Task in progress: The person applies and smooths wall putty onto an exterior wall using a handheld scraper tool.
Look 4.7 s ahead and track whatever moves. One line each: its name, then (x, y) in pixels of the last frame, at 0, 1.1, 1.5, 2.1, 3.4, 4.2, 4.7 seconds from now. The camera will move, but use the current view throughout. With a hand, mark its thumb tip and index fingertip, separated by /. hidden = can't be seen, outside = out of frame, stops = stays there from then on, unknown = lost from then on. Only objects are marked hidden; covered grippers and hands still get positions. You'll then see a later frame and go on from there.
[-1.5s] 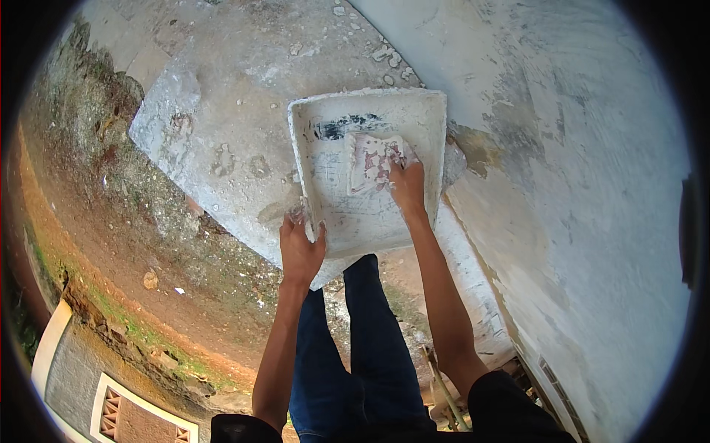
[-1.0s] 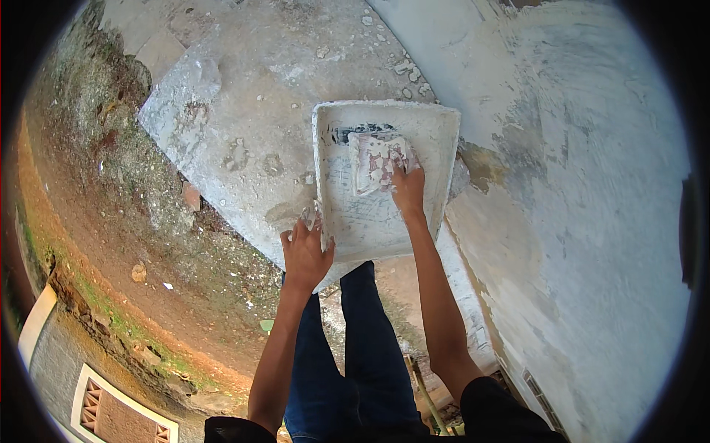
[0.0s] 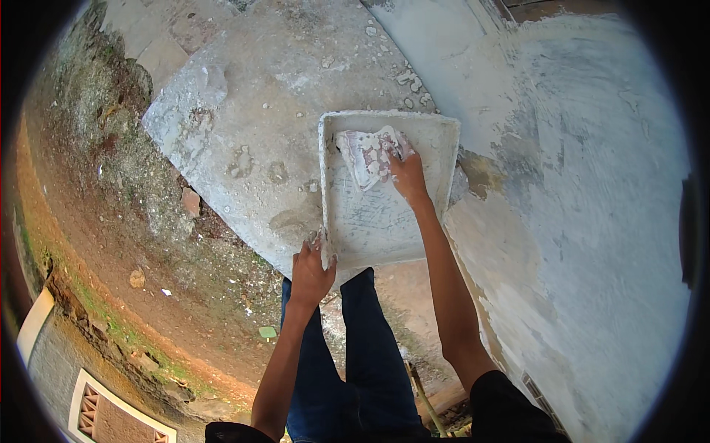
putty-covered red scraper: (367, 156) (360, 152) (350, 159) (359, 157) (351, 147) (370, 149) (361, 143)
left hand: (332, 258)/(321, 233) (318, 180)/(316, 168) stops
right hand: (386, 153)/(391, 137) (377, 146)/(381, 134) (362, 153)/(373, 141) (373, 156)/(381, 140) (367, 146)/(373, 129) (390, 154)/(389, 144) (366, 161)/(362, 162)

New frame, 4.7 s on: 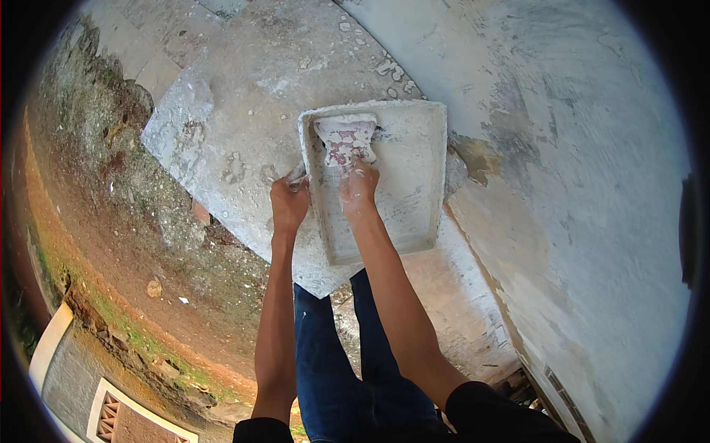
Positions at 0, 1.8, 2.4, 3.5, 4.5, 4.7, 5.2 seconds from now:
putty-covered red scraper: (347, 138) (400, 140) (416, 204) (439, 169) (387, 194) (389, 200) (402, 182)
right hand: (354, 156)/(350, 157) (407, 165)/(408, 156) (432, 210)/(434, 197) (435, 189)/(446, 173) (393, 215)/(401, 195) (399, 206)/(397, 190) (416, 188)/(409, 178)

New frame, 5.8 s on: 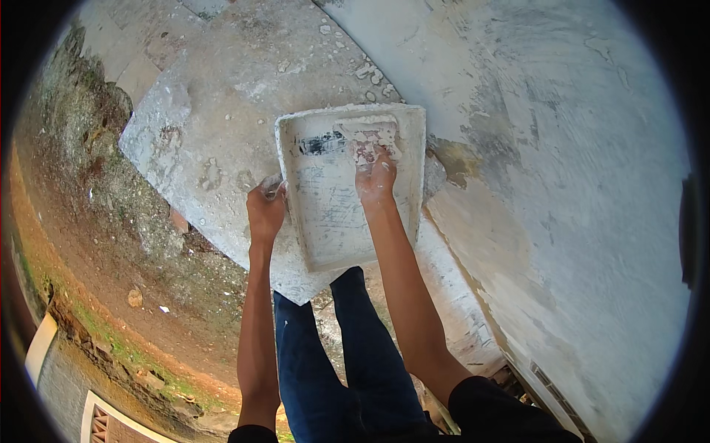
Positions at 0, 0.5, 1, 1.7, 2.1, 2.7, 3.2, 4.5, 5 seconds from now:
putty-covered red scraper: (371, 140) (381, 136) (384, 140) (379, 138) (375, 128) (390, 128) (347, 143) (335, 136) (383, 156)
right hand: (374, 144)/(376, 134) (391, 145)/(385, 133) (395, 146)/(389, 135) (386, 140)/(383, 130) (384, 131)/(380, 122) (405, 135)/(398, 122) (354, 151)/(350, 141) (345, 135)/(340, 126) (395, 165)/(388, 158)

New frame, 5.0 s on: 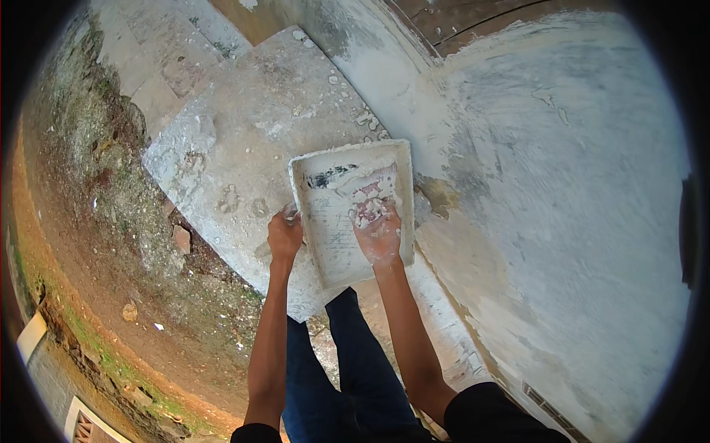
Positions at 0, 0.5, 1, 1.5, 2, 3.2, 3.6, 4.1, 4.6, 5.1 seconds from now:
putty-covered red scraper: (371, 192) (449, 246) (543, 341) (591, 388) hidden hidden hidden hidden hidden hidden
left hand: (293, 218)/(289, 208) (294, 236)/(293, 224) (302, 291)/(316, 276) (466, 303)/(465, 296) (588, 332)/(586, 330) (577, 335)/(588, 317) (577, 326)/(589, 308) (575, 335)/(587, 315) (583, 345)/(594, 321) (567, 345)/(581, 317)
right hand: (381, 199)/(375, 193) (459, 269)/(458, 253) (536, 359)/(541, 347) (582, 400)/(587, 391) unknown

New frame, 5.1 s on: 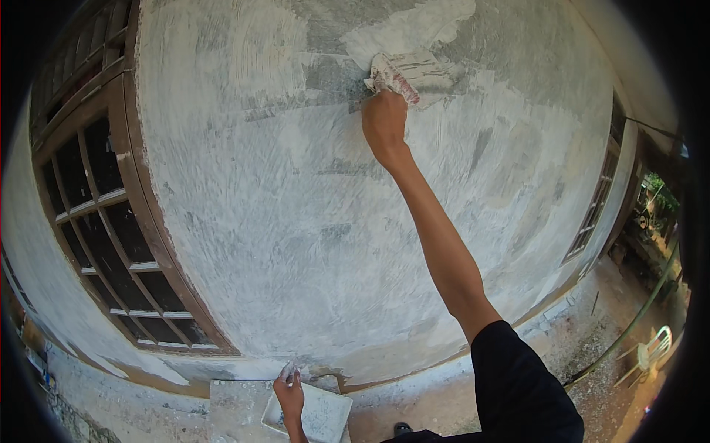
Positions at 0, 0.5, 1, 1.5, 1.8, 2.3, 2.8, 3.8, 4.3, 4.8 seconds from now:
putty-covered red scraper: (390, 79) (376, 60) (359, 123) (362, 78) (360, 101) (362, 120) (357, 190) (338, 91) (349, 122) (338, 99)
left hand: (298, 373)/(294, 363) (298, 372)/(295, 361) (314, 343)/(313, 328) (334, 301)/(331, 284) (331, 280)/(327, 264) (340, 284)/(335, 266) (378, 214)/(358, 196) (333, 127)/(344, 103) (336, 156)/(349, 128) (337, 136)/(347, 115)
right hand: (375, 106)/(372, 106) (372, 97)/(366, 80) (366, 149)/(355, 132) (357, 103)/(352, 90) (358, 131)/(352, 117) (362, 154)/(357, 145) (362, 217)/(348, 190) (441, 159)/(429, 139) (428, 169)/(414, 155) (424, 169)/(410, 159)

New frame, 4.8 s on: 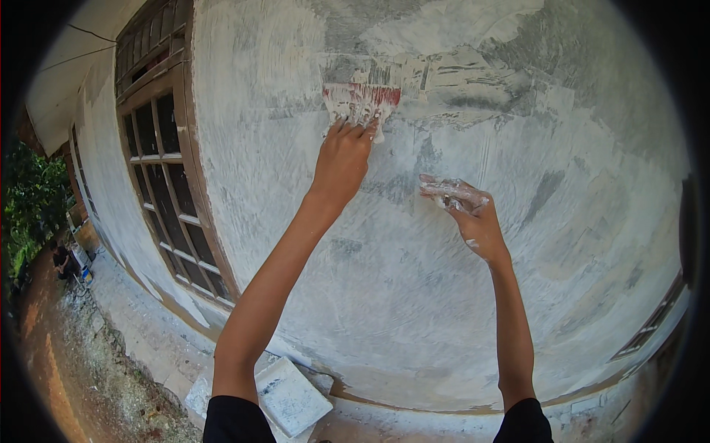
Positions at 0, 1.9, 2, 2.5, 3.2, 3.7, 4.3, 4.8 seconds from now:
putty-covered red scraper: (361, 104) (458, 161) (483, 140) (455, 88) (394, 99) (366, 140) (387, 63) (381, 103)
left hand: (354, 146)/(371, 123) (405, 213)/(403, 163) (385, 210)/(381, 160) (322, 275)/(315, 244) (300, 334)/(297, 315) (284, 354)/(277, 351) (285, 348)/(280, 339) (292, 353)/(290, 342)
right hand: (447, 206)/(429, 189) (456, 172)/(476, 166) (481, 150)/(501, 141) (445, 112)/(447, 94) (398, 132)/(390, 112) (388, 141)/(377, 125) (405, 92)/(397, 80) (398, 110)/(401, 94)

